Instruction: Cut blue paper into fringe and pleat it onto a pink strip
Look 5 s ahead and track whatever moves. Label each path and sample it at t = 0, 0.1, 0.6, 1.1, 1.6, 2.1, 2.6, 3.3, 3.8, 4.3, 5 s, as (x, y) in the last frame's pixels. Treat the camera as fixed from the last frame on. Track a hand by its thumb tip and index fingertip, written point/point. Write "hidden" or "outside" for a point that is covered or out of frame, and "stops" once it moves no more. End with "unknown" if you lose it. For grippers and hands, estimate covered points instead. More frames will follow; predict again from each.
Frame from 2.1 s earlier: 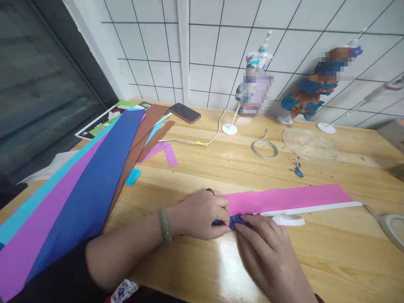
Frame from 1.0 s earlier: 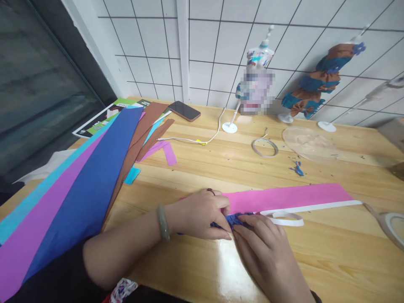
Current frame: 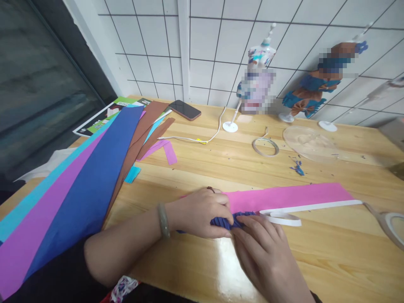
left hand: (231, 237)/(231, 226) (230, 237)/(232, 226) (231, 240)/(231, 228) (232, 239)/(231, 229) (232, 240)/(234, 226) (232, 238)/(236, 222) (233, 241)/(232, 223) (236, 253)/(238, 221) (234, 259)/(236, 230) (226, 202)/(238, 200) (221, 217)/(223, 198)
right hand: (239, 237)/(231, 232) (241, 239)/(232, 232) (248, 235)/(241, 220) (245, 231)/(239, 226) (246, 238)/(237, 231) (251, 254)/(238, 244) (253, 239)/(239, 230) (267, 244)/(252, 226) (269, 242)/(254, 216) (265, 243)/(253, 225) (238, 247)/(226, 227)

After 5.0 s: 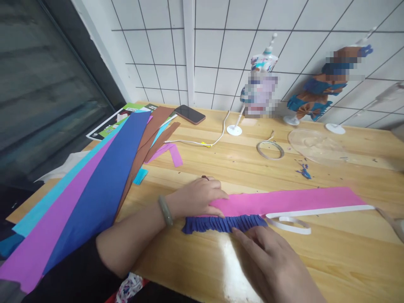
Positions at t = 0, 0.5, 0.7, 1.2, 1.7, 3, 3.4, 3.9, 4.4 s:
left hand: (226, 219)/(228, 200) (224, 216)/(227, 201) (220, 212)/(226, 203) stops
right hand: (244, 249)/(232, 229) (231, 242)/(217, 227) (223, 233)/(209, 221) (215, 235)/(202, 224) (204, 241)/(191, 231) (237, 258)/(217, 231) (233, 262)/(212, 237) (221, 264)/(204, 249) (265, 262)/(251, 237)

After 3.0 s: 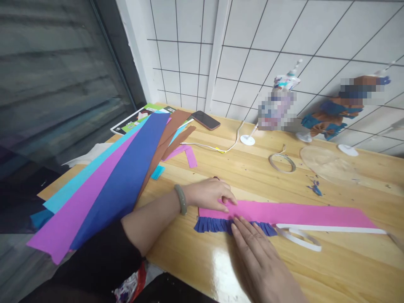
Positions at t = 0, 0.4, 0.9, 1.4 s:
right hand: (250, 259)/(231, 231) (245, 262)/(226, 237) (234, 263)/(218, 247) (276, 267)/(263, 242)

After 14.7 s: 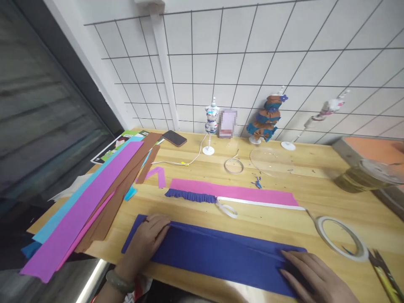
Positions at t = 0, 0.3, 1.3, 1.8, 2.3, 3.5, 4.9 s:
left hand: (166, 228)/(171, 223) (162, 229)/(170, 221) (138, 217)/(139, 222) (144, 216)/(139, 224) (143, 219)/(138, 223) (144, 219)/(138, 222) (142, 218)/(138, 216)

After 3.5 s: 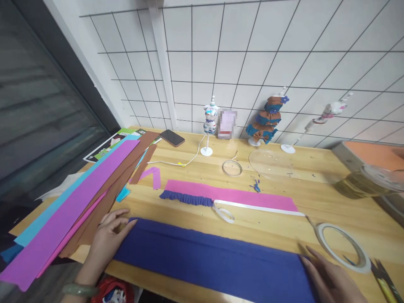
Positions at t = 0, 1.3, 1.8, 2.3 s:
left hand: (135, 222)/(129, 225) (133, 221)/(129, 219) (134, 234)/(145, 228) (165, 256)/(161, 228)

